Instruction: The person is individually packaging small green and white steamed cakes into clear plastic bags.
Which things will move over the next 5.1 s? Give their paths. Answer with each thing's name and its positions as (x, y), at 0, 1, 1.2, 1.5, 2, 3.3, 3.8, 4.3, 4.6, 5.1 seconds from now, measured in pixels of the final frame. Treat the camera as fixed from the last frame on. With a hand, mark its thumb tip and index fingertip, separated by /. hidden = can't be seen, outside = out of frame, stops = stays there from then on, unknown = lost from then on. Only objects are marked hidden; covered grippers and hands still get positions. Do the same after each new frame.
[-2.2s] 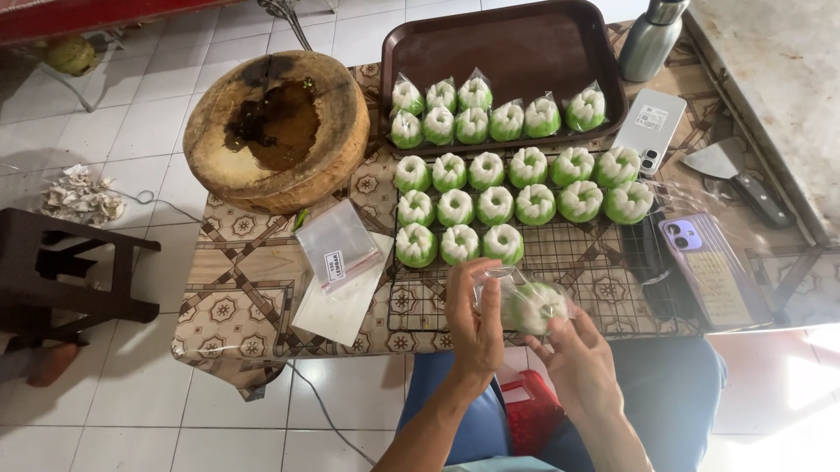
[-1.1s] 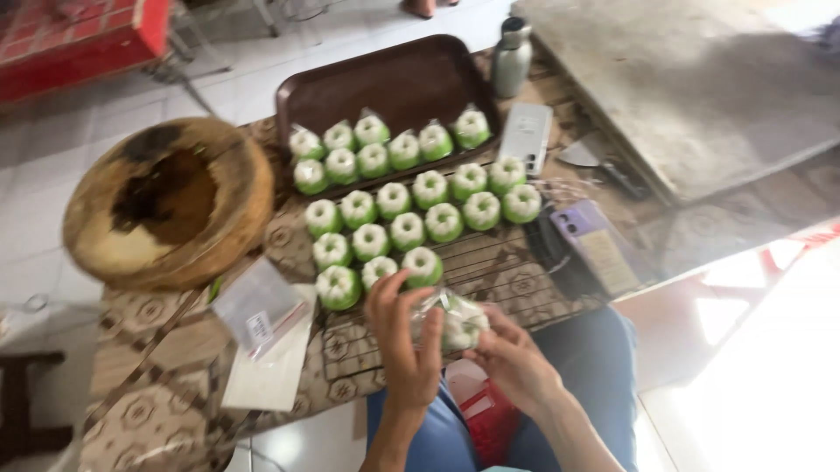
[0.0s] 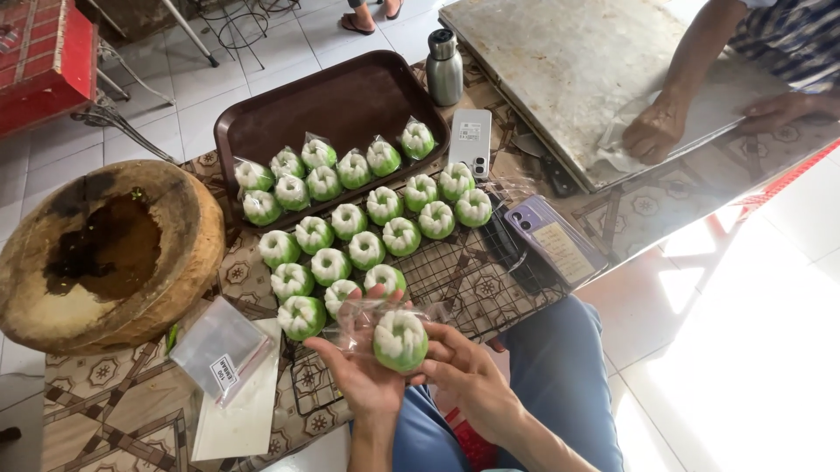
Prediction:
green and white steamed cake: (400, 338) (411, 334) (401, 343) (395, 343) (392, 341) (403, 336) (391, 341) (383, 342) (384, 339) (379, 348)
clear plastic bag: (390, 329) (406, 322) (398, 329) (394, 333) (392, 333) (409, 332) (397, 342) (386, 343) (389, 342) (386, 351)
left hand: (311, 340)/(362, 295) (355, 322)/(398, 293) (337, 326)/(359, 286) (324, 324)/(361, 308) (328, 330)/(367, 305) (358, 321)/(371, 308) (380, 320)/(369, 328) (400, 376)/(379, 363) (392, 368)/(381, 355) (401, 384)/(406, 376)
right hand: (424, 363)/(411, 331) (423, 363)/(435, 322) (421, 366)/(433, 323) (411, 367)/(423, 328) (407, 368)/(419, 333) (417, 357)/(427, 324) (406, 360)/(412, 334) (403, 358)/(408, 336) (403, 357)/(408, 334) (394, 364)/(408, 342)

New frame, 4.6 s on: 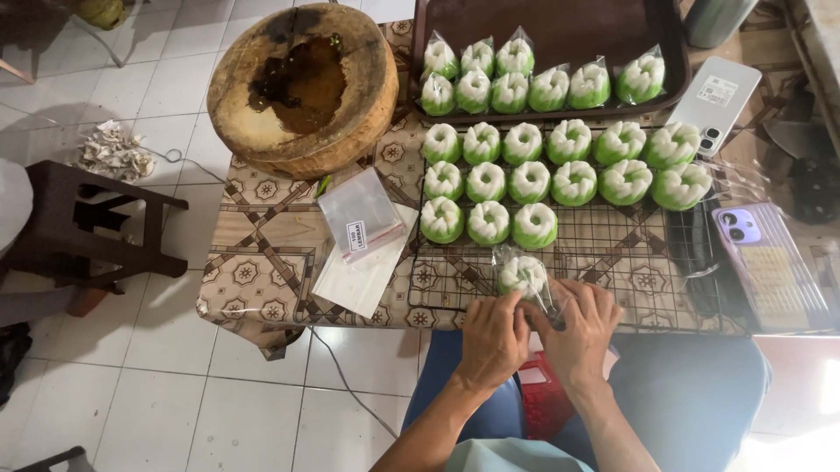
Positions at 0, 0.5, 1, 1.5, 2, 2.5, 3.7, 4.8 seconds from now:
green and white steamed cake: (522, 277) (515, 283) (509, 288) (517, 302) (533, 347) (537, 353) (542, 351) (544, 364)
clear plastic bag: (526, 282) (521, 289) (518, 294) (527, 304) (539, 335) (543, 335) (551, 329) (551, 344)
left hand: (520, 308)/(519, 291) (527, 327)/(538, 323) (495, 279)/(490, 244) (510, 295)/(504, 299) (516, 309)/(539, 318) (534, 306)/(550, 317) (555, 291)/(564, 305) (550, 306)/(565, 312)
right hand: (528, 301)/(547, 283) (518, 304)/(544, 291) (543, 309)/(541, 292) (558, 315)/(550, 321) (575, 315)/(558, 326) (554, 340)/(550, 331) (562, 318)/(546, 330) (592, 324)/(583, 315)

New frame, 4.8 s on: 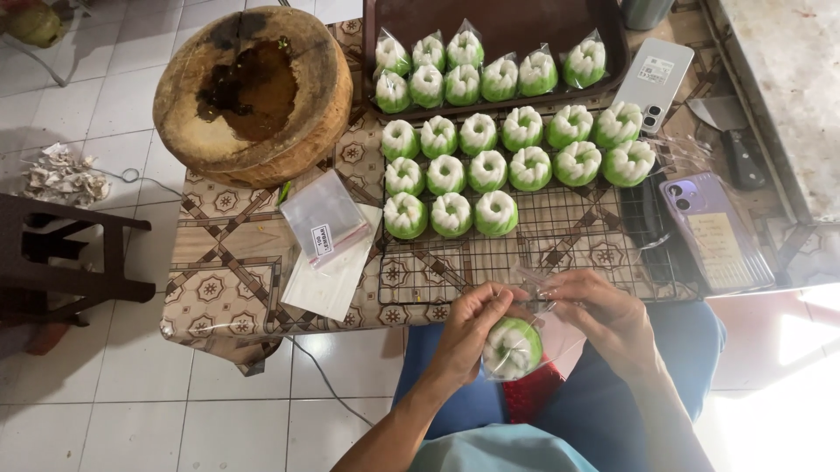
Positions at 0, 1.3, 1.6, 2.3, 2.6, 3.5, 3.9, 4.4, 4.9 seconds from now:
clear plastic bag: (517, 328) (516, 337) (508, 337) (513, 338) (516, 340) (521, 339) (518, 337) (519, 334) (526, 344)
left hand: (513, 291)/(528, 295) (518, 300)/(530, 305) (511, 300)/(525, 304) (514, 299)/(531, 298) (521, 301)/(538, 307) (522, 300)/(540, 303) (524, 304)/(543, 307) (517, 296)/(538, 302) (531, 303)/(551, 308)
right hand: (553, 305)/(544, 296) (546, 298)/(542, 296) (558, 282)/(556, 280) (548, 300)/(545, 298) (545, 298)/(546, 294) (567, 302)/(558, 293) (561, 293)/(561, 295) (565, 306)/(567, 297) (581, 306)/(562, 297)

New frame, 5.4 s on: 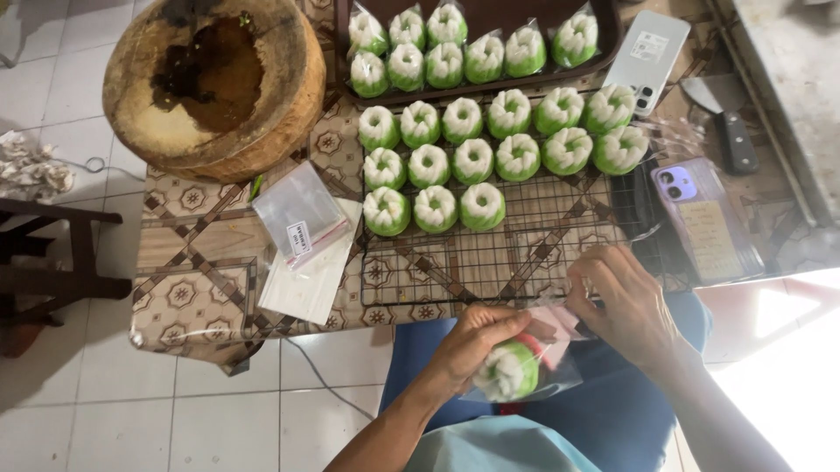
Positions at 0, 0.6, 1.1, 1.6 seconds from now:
green and white steamed cake: (507, 371) (507, 328) (506, 323) (500, 315)
clear plastic bag: (521, 358) (514, 308) (512, 303) (508, 294)
left hand: (529, 317)/(545, 331) (514, 273)/(531, 277) (511, 266)/(533, 268) (500, 259)/(524, 262)
right hand: (577, 270)/(576, 278) (710, 113)/(703, 139) (677, 121)/(681, 89) (699, 121)/(695, 112)

